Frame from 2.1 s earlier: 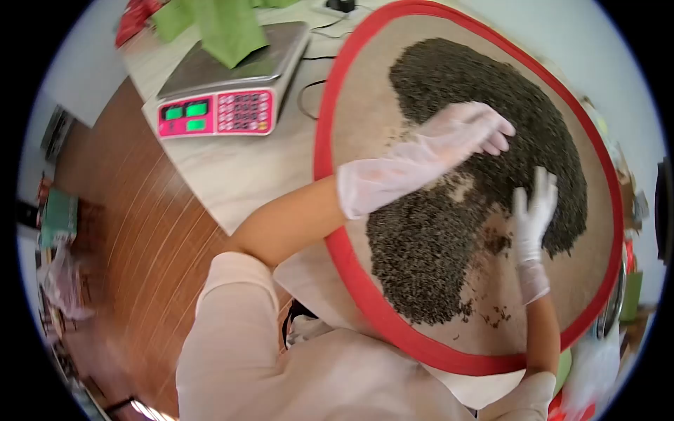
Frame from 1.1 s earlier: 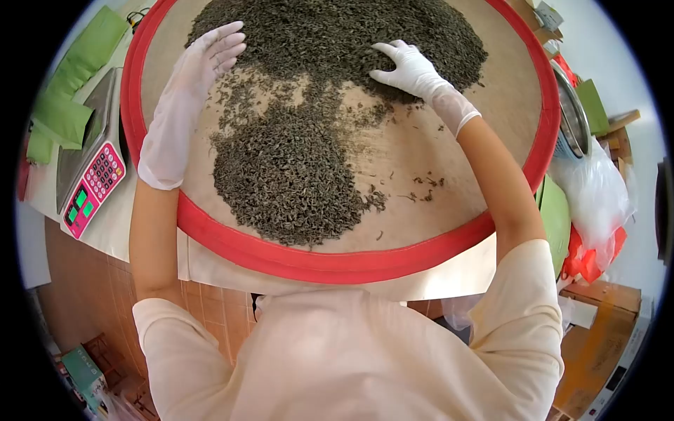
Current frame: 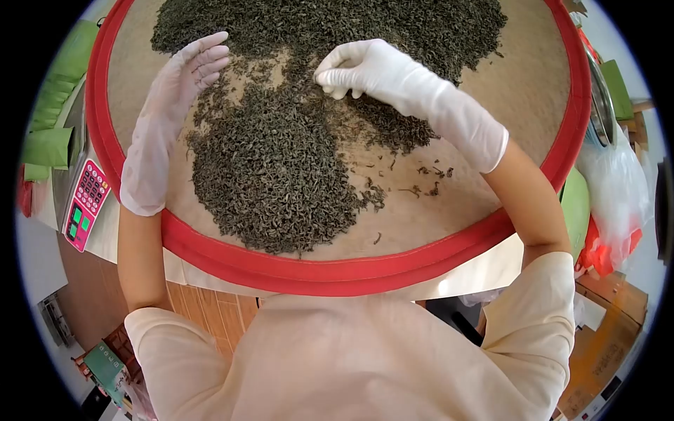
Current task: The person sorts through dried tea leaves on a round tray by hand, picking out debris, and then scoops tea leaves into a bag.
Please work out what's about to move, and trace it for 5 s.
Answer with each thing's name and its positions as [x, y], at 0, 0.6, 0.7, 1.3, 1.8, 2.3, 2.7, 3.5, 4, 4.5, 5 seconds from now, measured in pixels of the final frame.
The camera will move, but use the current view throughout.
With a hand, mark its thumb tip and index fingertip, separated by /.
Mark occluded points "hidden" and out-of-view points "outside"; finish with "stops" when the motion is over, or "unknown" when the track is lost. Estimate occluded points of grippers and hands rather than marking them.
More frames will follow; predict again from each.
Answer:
dried dark tea leaves: [295, 100] [295, 100] [295, 100] [295, 100] [288, 102] [276, 108] [277, 106] [278, 106] [280, 105] [319, 99] [336, 104]
left hand: [195, 43]/[219, 37] [223, 52]/[248, 51] [240, 53]/[271, 56] [245, 56]/[278, 46] unknown
right hand: [320, 79]/[318, 82] [335, 62]/[312, 69] [334, 73]/[316, 77] [337, 58]/[322, 50] [296, 118]/[302, 105] [291, 117]/[281, 119] [301, 120]/[280, 110] [334, 90]/[310, 88] [293, 138]/[271, 135] [403, 60]/[386, 44] [378, 80]/[364, 60]

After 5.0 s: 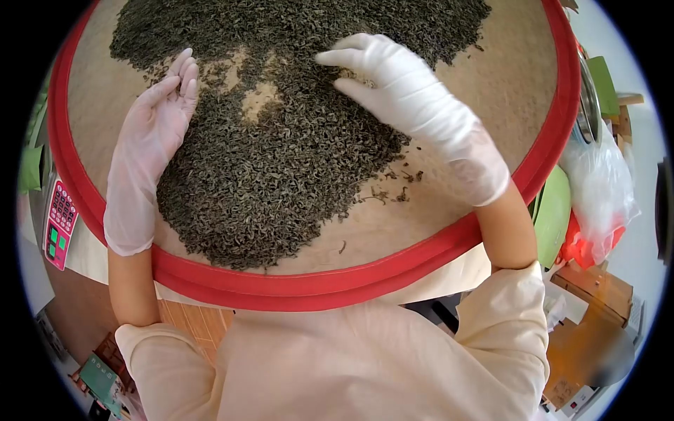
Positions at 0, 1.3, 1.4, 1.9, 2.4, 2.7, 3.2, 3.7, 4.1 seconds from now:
dried dark tea leaves: [290, 111] [279, 105] [283, 105] [271, 110] [276, 129] [285, 135] [293, 120] [288, 126] [288, 126]
right hand: [339, 80]/[323, 58] [357, 58]/[354, 58] [334, 65]/[327, 61] [318, 73]/[315, 69] [347, 199]/[326, 196] [378, 104]/[370, 95] [330, 70]/[331, 58] [344, 44]/[342, 45] [314, 74]/[298, 76]

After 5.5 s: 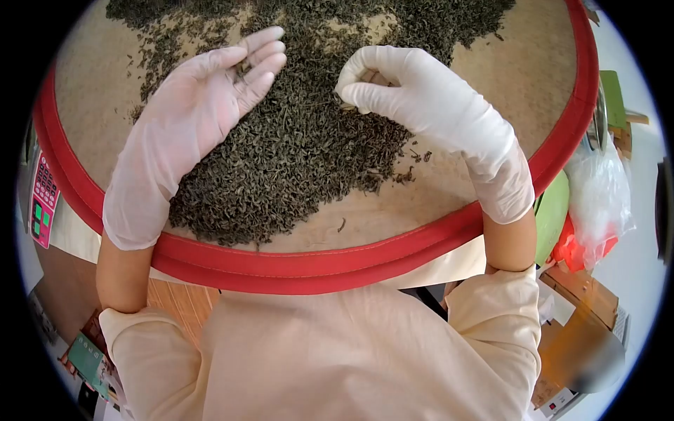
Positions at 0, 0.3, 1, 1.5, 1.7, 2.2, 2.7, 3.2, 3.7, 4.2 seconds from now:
dried dark tea leaves: [300, 95] [300, 95] [300, 95] [300, 95] [298, 88] [286, 94] [291, 93] [288, 88] [288, 88] [309, 85]
small bunch of tea debris: [241, 72] [268, 84] [286, 105] [233, 82] [215, 72] [205, 61] [209, 60] [212, 61] [236, 70] [213, 58]
left hand: [233, 52]/[274, 33] [254, 42]/[307, 57] [269, 50]/[322, 72] [240, 53]/[270, 35] [219, 43]/[245, 19] [201, 34]/[237, 15] [207, 35]/[242, 15] [210, 37]/[250, 15] [223, 33]/[275, 35] [200, 32]/[245, 17]
right hand: [345, 95]/[344, 95] [335, 76]/[329, 88] [305, 83]/[294, 79] [360, 39]/[348, 26] [348, 70]/[307, 43] [345, 120]/[319, 56] [338, 93]/[324, 60] [318, 75]/[319, 79] [333, 55]/[315, 73] [434, 43]/[431, 30]

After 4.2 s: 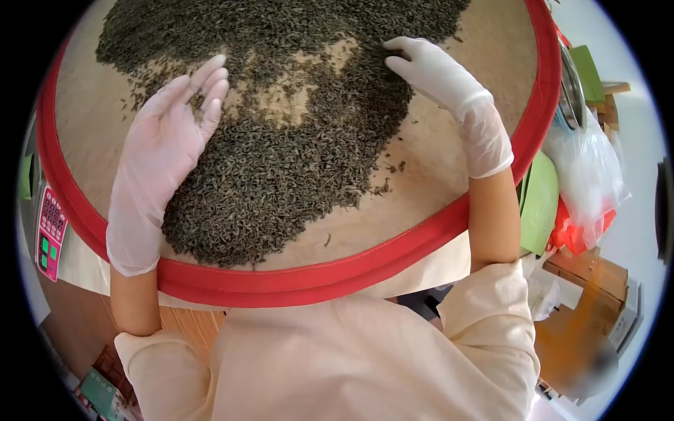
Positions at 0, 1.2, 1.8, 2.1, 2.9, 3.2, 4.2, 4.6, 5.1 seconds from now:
dried dark tea leaves: [284, 116] [280, 118] [261, 124] [257, 128] [258, 121] [282, 120] [262, 121] [253, 123] [226, 136]
small bunch of tea debris: [196, 102] [194, 109] [193, 109] [194, 106] [193, 109] [190, 108] [173, 102] [166, 98] [143, 98]
left hand: [182, 81]/[218, 63] [190, 91]/[215, 62] [189, 92]/[214, 62] [186, 92]/[211, 61] [186, 92]/[209, 58] [182, 93]/[211, 61] [161, 86]/[183, 50] [153, 86]/[176, 46] [132, 77]/[144, 42]
right hand: [391, 58]/[388, 46] [349, 90]/[337, 92] [307, 144]/[299, 138] [287, 184]/[279, 174] [275, 138]/[292, 143] [406, 66]/[417, 69] [294, 135]/[285, 132] [361, 111]/[371, 120] [282, 128]/[274, 138]

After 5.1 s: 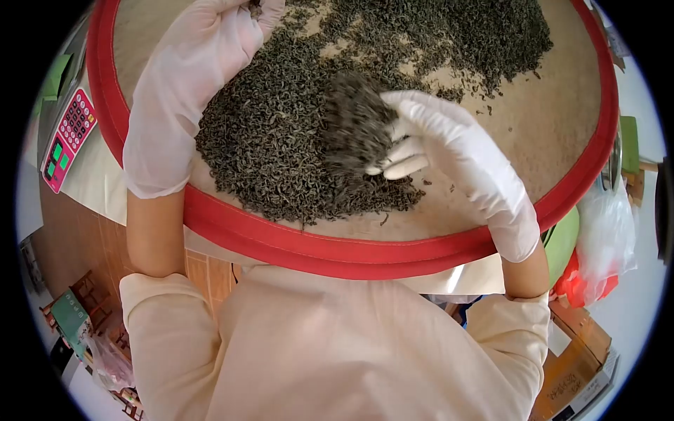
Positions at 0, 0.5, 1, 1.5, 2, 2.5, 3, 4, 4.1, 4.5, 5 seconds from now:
dried dark tea leaves: [332, 84] [350, 84] [350, 84] [350, 84] [350, 84] [350, 84] [350, 84] [338, 73] [331, 73] [321, 81] [321, 79]
small bunch of tea debris: [254, 9] [256, 9] [269, 17] [276, 25] [328, 58] [300, 41] [349, 86] [229, 6] [229, 5] [225, 5] [220, 5]
left hand: outside outside outside [269, 8]/outside [323, 26]/[367, 31] [294, 18]/[331, 8] [341, 33]/[396, 68] outside outside outside outside
right hand: [402, 98]/[376, 104] [396, 115]/[387, 110] [371, 104]/[359, 109] [392, 93]/[370, 96] [381, 82]/[386, 63] [335, 163]/[340, 149] [394, 82]/[391, 62] [437, 73]/[419, 62] [435, 105]/[433, 101] [356, 145]/[370, 139] [422, 90]/[399, 72]

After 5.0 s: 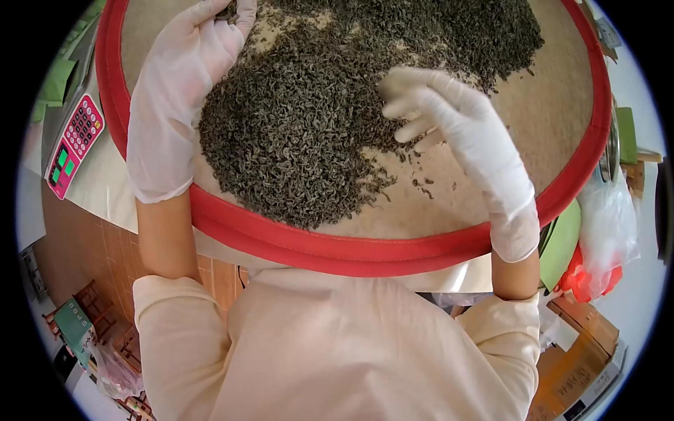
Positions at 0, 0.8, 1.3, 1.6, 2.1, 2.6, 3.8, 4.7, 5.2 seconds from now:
dried dark tea leaves: [324, 82] [339, 82] [365, 72] [365, 72] [365, 72] [344, 77] [327, 79] [328, 69] [321, 67]
small bunch of tea debris: [227, 14] [242, 16] [286, 34] [317, 55] [354, 87] [218, 17] [233, 19] [224, 18] [228, 21]
left hand: outside [229, 0]/outside [277, 15]/outside [315, 31]/[353, 26] [350, 40]/[392, 70] [206, 1]/outside [228, 1]/outside [206, 5]/outside [215, 5]/outside
right hand: [418, 89]/[397, 74] [354, 117]/[362, 102] [404, 69]/[384, 80] [417, 62]/[395, 68] [419, 57]/[401, 48] [388, 103]/[367, 72] [428, 112]/[386, 66] [424, 75]/[414, 42] [310, 125]/[284, 70]

